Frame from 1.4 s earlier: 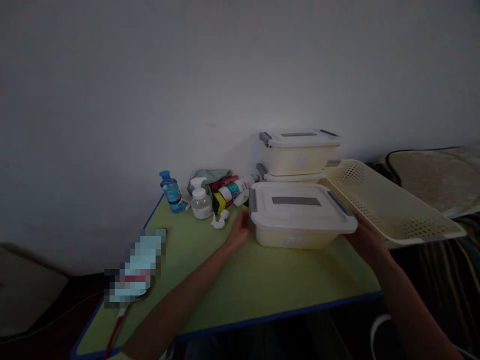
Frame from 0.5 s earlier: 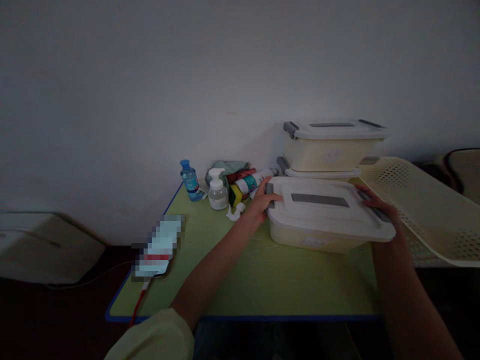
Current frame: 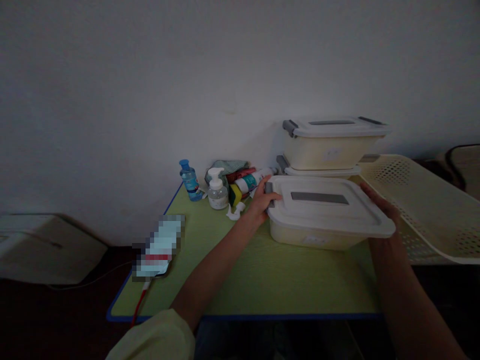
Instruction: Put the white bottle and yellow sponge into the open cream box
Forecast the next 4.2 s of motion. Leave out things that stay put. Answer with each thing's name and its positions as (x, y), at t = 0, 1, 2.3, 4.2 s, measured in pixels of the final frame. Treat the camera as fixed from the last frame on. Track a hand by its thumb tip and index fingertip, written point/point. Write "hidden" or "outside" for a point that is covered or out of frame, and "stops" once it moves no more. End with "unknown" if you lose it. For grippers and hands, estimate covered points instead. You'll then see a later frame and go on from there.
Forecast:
left hand: (281, 196)/(272, 175) (278, 196)/(269, 174) (267, 194)/(267, 179) (280, 220)/(273, 199)
right hand: (370, 193)/(361, 188) (364, 195)/(358, 188) (365, 196)/(361, 188) (370, 232)/(379, 210)

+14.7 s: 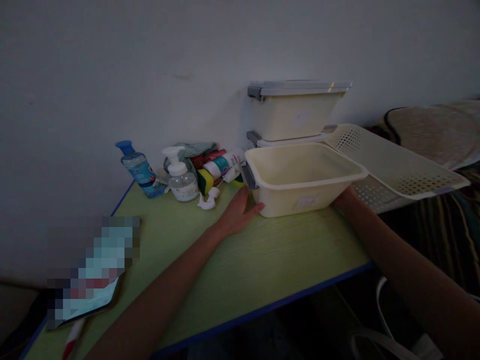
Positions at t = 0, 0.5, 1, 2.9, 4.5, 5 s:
left hand: (262, 204)/(256, 186) (200, 180)/(171, 168) (197, 185)/(180, 177) unknown

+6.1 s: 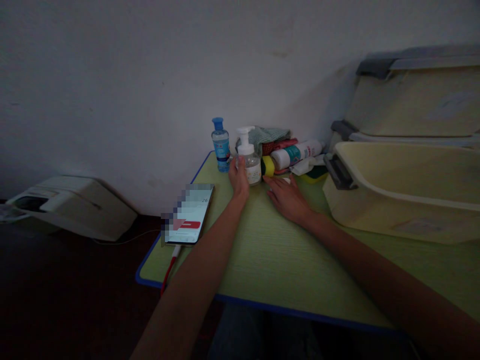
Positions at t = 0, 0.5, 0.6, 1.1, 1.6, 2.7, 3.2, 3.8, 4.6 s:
clear pump bottle: (249, 160) (236, 159) stops
white bottle with teal label: (295, 154) (295, 154) (295, 154) (295, 154) (295, 154) (303, 151) (307, 153) (292, 133) (269, 154)
left hand: (239, 155)/(244, 155) (232, 157)/(227, 153) (234, 157)/(227, 153) (235, 161)/(226, 155) (262, 172)/(266, 165) (291, 164)/(293, 146) (295, 161)/(297, 145) (289, 161)/(273, 136) (282, 173)/(259, 162)
right hand: (269, 190)/(261, 178) (271, 191)/(264, 185) (271, 190)/(265, 185) (270, 191)/(265, 187) (269, 192)/(264, 185) (271, 191)/(267, 184) (270, 190)/(265, 182) (270, 189)/(270, 176) (272, 192)/(277, 162)

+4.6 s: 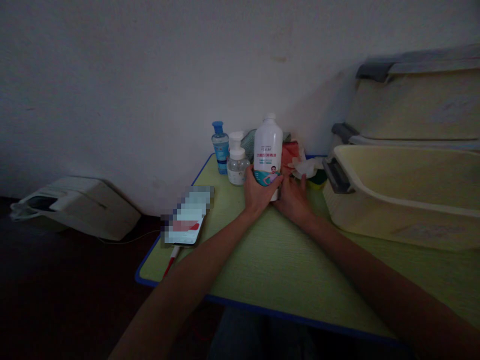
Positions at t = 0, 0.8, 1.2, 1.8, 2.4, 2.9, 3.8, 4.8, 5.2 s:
white bottle with teal label: (268, 157) (265, 157) (266, 157) (267, 157) (268, 157) (269, 157) (269, 158) (269, 165) (269, 167)
left hand: (281, 176)/(258, 165) (278, 175)/(256, 165) (280, 176)/(257, 165) (280, 176)/(257, 164) (281, 177)/(257, 164) (281, 177)/(257, 164) (281, 177)/(263, 166) (258, 165)/(259, 172) (281, 175)/(264, 166)
right hand: (272, 194)/(277, 165) (280, 194)/(275, 169) (280, 194)/(275, 169) (281, 191)/(275, 169) (280, 190)/(275, 170) (280, 190)/(275, 170) (280, 189)/(275, 170) (274, 184)/(276, 162) (273, 190)/(279, 158)

